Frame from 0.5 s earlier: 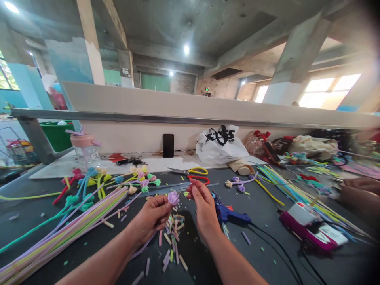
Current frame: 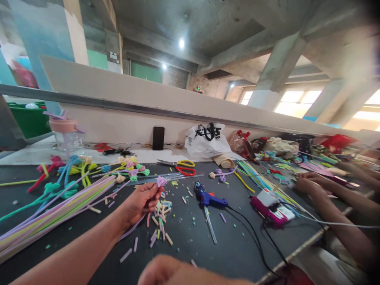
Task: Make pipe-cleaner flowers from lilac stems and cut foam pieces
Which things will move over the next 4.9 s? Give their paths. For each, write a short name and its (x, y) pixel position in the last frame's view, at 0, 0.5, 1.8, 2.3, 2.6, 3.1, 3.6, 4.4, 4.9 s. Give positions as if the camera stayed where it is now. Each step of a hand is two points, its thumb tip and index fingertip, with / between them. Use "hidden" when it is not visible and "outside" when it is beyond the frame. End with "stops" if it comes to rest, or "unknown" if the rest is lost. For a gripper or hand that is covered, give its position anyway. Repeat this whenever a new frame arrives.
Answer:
lilac pipe-cleaner flower with stem: (161, 183) (161, 186) (167, 186) (155, 178) (154, 178) (156, 180) (157, 181) (158, 179) (160, 180)
blue hot glue gun: (205, 197) (205, 197) (205, 197) (205, 197) (205, 197) (205, 197) (205, 197) (186, 199) (184, 198)
left hand: (161, 187)/(162, 193) (164, 191)/(167, 197) (166, 188)/(165, 195) (155, 183)/(156, 186) (154, 184)/(155, 186) (156, 185)/(156, 188) (158, 185)/(158, 188) stops

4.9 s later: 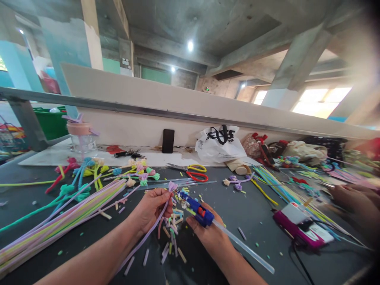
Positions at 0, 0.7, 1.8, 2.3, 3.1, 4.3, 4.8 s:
lilac pipe-cleaner flower with stem: (172, 188) (171, 186) (166, 185) (169, 186) (177, 204) (178, 204) (179, 196)
blue hot glue gun: (199, 211) (204, 208) (225, 206) stops
short lilac cut piece: (129, 265) (129, 265) hidden (181, 201) (181, 200) (180, 201) hidden
left hand: (172, 194)/(171, 199) (171, 192)/(170, 197) (165, 192)/(166, 193) (168, 192)/(168, 195) (180, 206)/(176, 218) (181, 207)/(176, 216) (179, 200)/(175, 208)
right hand: (189, 215)/(194, 220) (194, 211)/(198, 215) (137, 264)/(134, 261) (184, 203)/(181, 204) (188, 203)/(185, 208) (189, 200)/(185, 204) (179, 202)/(177, 197)

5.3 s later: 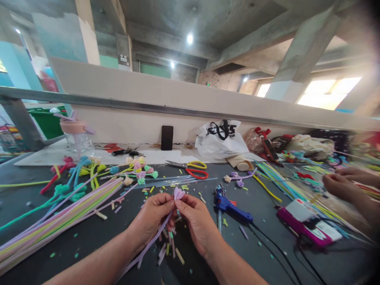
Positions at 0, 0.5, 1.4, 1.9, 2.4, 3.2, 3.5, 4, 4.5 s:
right hand: (177, 201)/(176, 205) (176, 203)/(174, 204) (178, 200)/(172, 194) (181, 195)/(180, 189) (180, 196)/(177, 192) (192, 191)/(189, 190) (187, 197)/(184, 199) (190, 197)/(185, 196) (197, 193)/(191, 193)

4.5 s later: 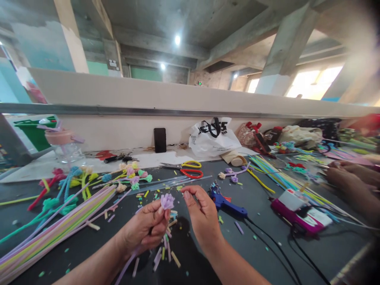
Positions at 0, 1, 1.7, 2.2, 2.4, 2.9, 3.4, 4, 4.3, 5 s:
right hand: (187, 193)/(181, 193) (176, 203)/(173, 204) (177, 204)/(174, 207) (175, 204)/(174, 208) (187, 192)/(182, 195) (188, 197)/(183, 200) (178, 203)/(174, 201) (176, 201)/(175, 207) (176, 203)/(175, 209) (178, 205)/(174, 207)

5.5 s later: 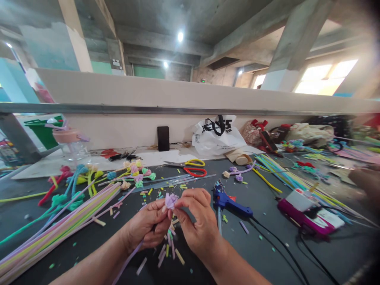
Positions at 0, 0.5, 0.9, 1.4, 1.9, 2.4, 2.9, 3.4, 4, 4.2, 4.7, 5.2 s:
lilac pipe-cleaner flower with stem: (170, 202) (172, 205) (172, 202) (173, 204) (169, 191) (173, 196) (177, 195) (178, 195) (176, 195) (176, 195) (175, 199) (174, 198)
left hand: (167, 207)/(168, 216) (169, 208)/(170, 218) (171, 205)/(173, 213) (172, 206)/(172, 215) (169, 198)/(171, 203) (172, 206)/(174, 213) (171, 213)/(178, 211) (168, 205)/(173, 202) (171, 201)/(171, 205) (171, 202)/(172, 207) (171, 205)/(174, 212) (170, 204)/(175, 204)
right hand: (178, 206)/(176, 210) (181, 205)/(178, 212) (180, 206)/(178, 206) (181, 204)/(178, 210) (178, 199)/(175, 186) (171, 203)/(164, 205) (178, 201)/(171, 203) (184, 200)/(180, 203) (183, 201)/(179, 207) (182, 201)/(178, 207) (182, 203)/(178, 210) (181, 206)/(175, 208)

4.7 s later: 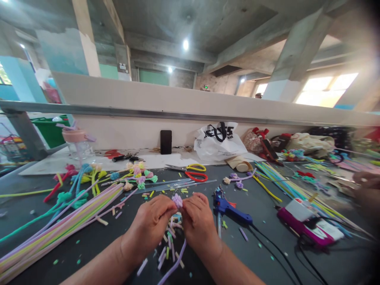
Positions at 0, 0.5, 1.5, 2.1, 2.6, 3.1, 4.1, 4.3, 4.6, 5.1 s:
lilac pipe-cleaner flower with stem: (178, 202) (177, 201) (176, 204) (184, 200) (184, 205) (182, 210) (180, 207) (179, 205) (181, 202) (183, 198)
left hand: (174, 207)/(176, 215) (173, 207)/(177, 207) (172, 202)/(177, 205) (172, 197)/(178, 200) (171, 208)/(182, 207) (169, 214)/(176, 219) (174, 209)/(180, 206) (171, 207)/(179, 208) (171, 205)/(180, 199) (172, 201)/(177, 203)
right hand: (184, 207)/(180, 213) (183, 210)/(177, 211) (182, 210)/(175, 211) (187, 207)/(181, 216) (185, 214)/(182, 222) (183, 218)/(177, 225) (182, 211)/(175, 219) (182, 211)/(174, 213) (181, 207)/(177, 214) (189, 202)/(189, 217)

